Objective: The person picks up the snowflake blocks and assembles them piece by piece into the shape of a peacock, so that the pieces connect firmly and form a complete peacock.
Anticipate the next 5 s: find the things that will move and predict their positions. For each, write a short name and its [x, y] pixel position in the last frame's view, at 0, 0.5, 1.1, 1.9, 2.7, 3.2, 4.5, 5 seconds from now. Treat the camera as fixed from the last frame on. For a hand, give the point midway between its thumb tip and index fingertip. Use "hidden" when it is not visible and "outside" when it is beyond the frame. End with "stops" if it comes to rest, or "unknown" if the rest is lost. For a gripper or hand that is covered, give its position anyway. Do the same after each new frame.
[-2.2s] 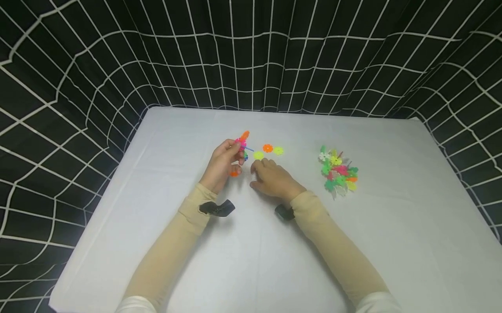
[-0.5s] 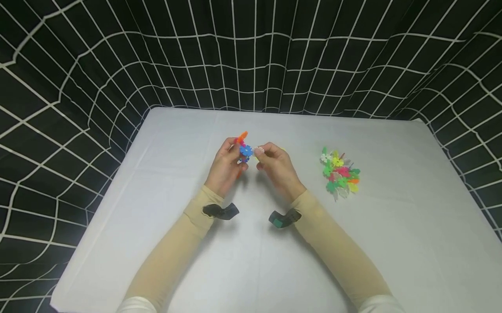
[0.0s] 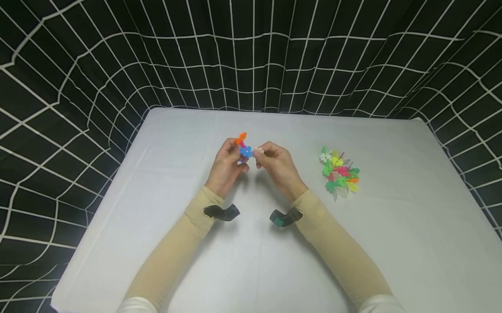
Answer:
pink, blue and orange snowflake block assembly: [243, 146] [221, 133] [231, 134] [244, 137] [244, 141] [242, 140] stops
white snowflake block: [257, 152] [234, 133] [245, 137] [252, 132] [254, 137] hidden hidden hidden
orange snowflake block: [235, 173] [235, 173] [242, 184] [261, 142] [261, 143] [257, 150] [252, 148] [249, 152]
large multicolored snowflake block assembly: [340, 172] [340, 172] [340, 172] [340, 172] [340, 172] [340, 172] [327, 155] [328, 154]
left hand: [246, 146] [225, 134] [234, 136] [245, 142] [253, 144] [251, 143] [247, 140] [246, 140]
right hand: [259, 153] [247, 169] [247, 185] [260, 147] [259, 148] [323, 142] [338, 159] [337, 161]

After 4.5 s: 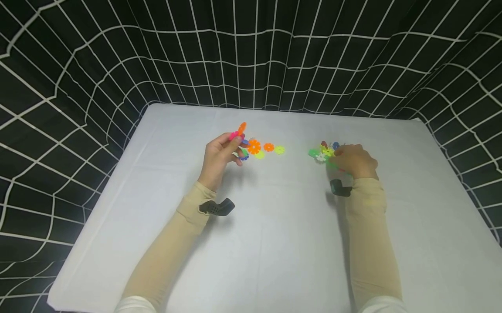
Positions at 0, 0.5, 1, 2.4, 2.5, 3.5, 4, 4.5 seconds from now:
pink, blue and orange snowflake block assembly: [240, 137] [241, 138] [239, 138] [256, 142] [255, 142] [258, 138] [313, 115] [329, 129]
orange snowflake block: [254, 147] [251, 150] [250, 150] [260, 161] [260, 161] [263, 156] [308, 145] [341, 138]
large multicolored snowflake block assembly: [329, 155] [329, 154] [322, 134] [279, 134] [277, 134] [280, 127] [318, 118] [319, 134]
left hand: [249, 138] [248, 139] [247, 138] [262, 147] [261, 147] [253, 135] [248, 134] [248, 135]
right hand: [338, 158] [338, 161] [326, 137] [283, 137] [282, 139] [280, 134] [325, 121] [331, 135]

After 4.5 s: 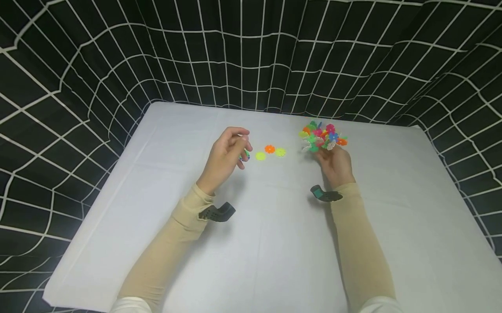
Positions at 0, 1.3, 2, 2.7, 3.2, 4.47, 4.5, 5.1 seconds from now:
large multicolored snowflake block assembly: [321, 137] [318, 148] stops
green snowflake block: [246, 155] [246, 155] [249, 158] [245, 170] [242, 171] [250, 152] stops
yellow snowflake block: [261, 156] [261, 156] [262, 157] [267, 172] [268, 173] [258, 153] stops
left hand: [252, 136] [249, 146] [249, 162] [251, 169] [249, 173] [253, 156] stops
right hand: [333, 139] [341, 134] [267, 167] [271, 173] [271, 173] [264, 157] [265, 157] [277, 154]

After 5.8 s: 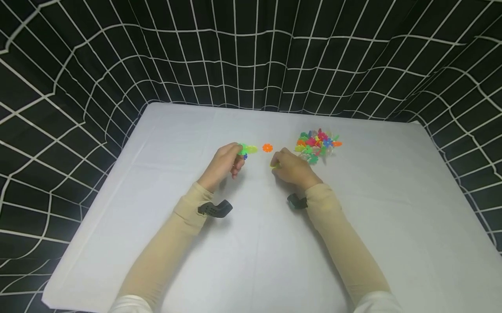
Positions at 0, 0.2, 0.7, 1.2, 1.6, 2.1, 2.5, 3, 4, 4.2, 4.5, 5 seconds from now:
green snowflake block: [244, 150] [242, 147] [239, 144] [241, 145] [245, 147] [247, 145] [245, 142] [244, 145] [243, 144] [242, 144] [242, 144] [237, 139]
yellow snowflake block: [253, 150] [251, 146] [247, 141] [250, 141] [254, 143] [257, 144] [253, 137] [249, 138] [249, 137] [249, 138] [249, 138] [245, 134]
yellow snowflake block: [274, 167] [273, 165] [271, 161] [257, 152] [257, 150] [252, 151] [253, 148] [250, 150] [249, 151] [247, 151] [248, 152] [243, 147]
left hand: [247, 152] [245, 150] [244, 148] [248, 150] [250, 151] [250, 147] [249, 147] [246, 151] [246, 148] [243, 148] [243, 148] [239, 142]
right hand: [278, 168] [277, 168] [272, 164] [263, 153] [263, 152] [261, 156] [262, 155] [259, 157] [257, 158] [253, 159] [254, 160] [268, 163]

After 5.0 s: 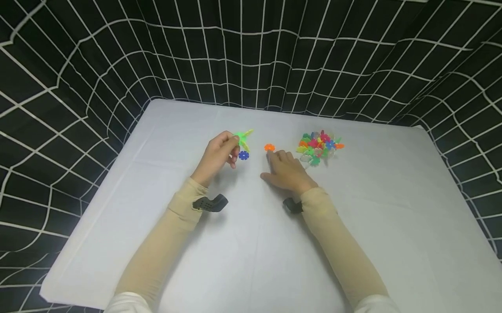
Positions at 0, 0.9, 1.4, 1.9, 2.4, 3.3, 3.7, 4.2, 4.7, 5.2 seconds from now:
green snowflake block: [241, 138] [241, 138] [238, 137] [241, 138] [242, 137] [245, 138] [245, 139] [242, 136] [231, 129] [230, 130]
yellow snowflake block: [249, 133] [249, 133] [245, 132] [248, 135] [245, 131] [245, 132] [243, 133] [250, 135] [236, 126] [236, 126]
yellow snowflake block: [246, 146] [248, 147] [246, 146] [249, 148] [250, 146] [250, 146] [250, 146] [250, 147] [240, 137] [240, 137]
orange snowflake block: [270, 148] [273, 168] [262, 147] [262, 146] [262, 145] [259, 146] [260, 147] [260, 146] [250, 136] [249, 136]
left hand: [243, 141] [246, 141] [244, 140] [248, 141] [251, 141] [254, 138] [255, 138] [250, 137] [237, 131] [238, 132]
right hand: [270, 164] [278, 168] [265, 148] [265, 149] [265, 148] [262, 150] [262, 151] [263, 147] [250, 166] [254, 162]

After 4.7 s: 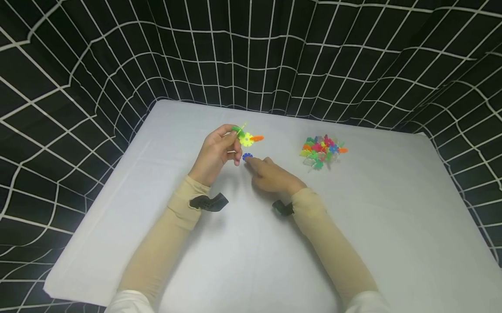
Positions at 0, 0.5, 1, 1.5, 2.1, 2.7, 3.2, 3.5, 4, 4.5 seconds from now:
yellow snowflake block: [242, 128] [242, 128] [242, 129] [242, 127] [245, 128] [248, 129] [253, 131] [254, 130] [252, 129] [244, 124]
yellow snowflake block: [246, 139] [246, 139] [246, 137] [248, 136] [253, 137] [254, 138] [257, 140] [255, 142] [252, 141] [248, 136]
dark blue snowflake block: [247, 156] [255, 164] [260, 173] [260, 148] [265, 144] [265, 143] [265, 143] [262, 147] stops
left hand: [244, 133] [244, 134] [243, 134] [246, 133] [249, 137] [254, 135] [257, 139] [256, 138] [254, 137] [248, 131]
right hand: [255, 168] [258, 164] [263, 177] [262, 155] [266, 149] [267, 148] [267, 150] [263, 153] [264, 155] [268, 151]

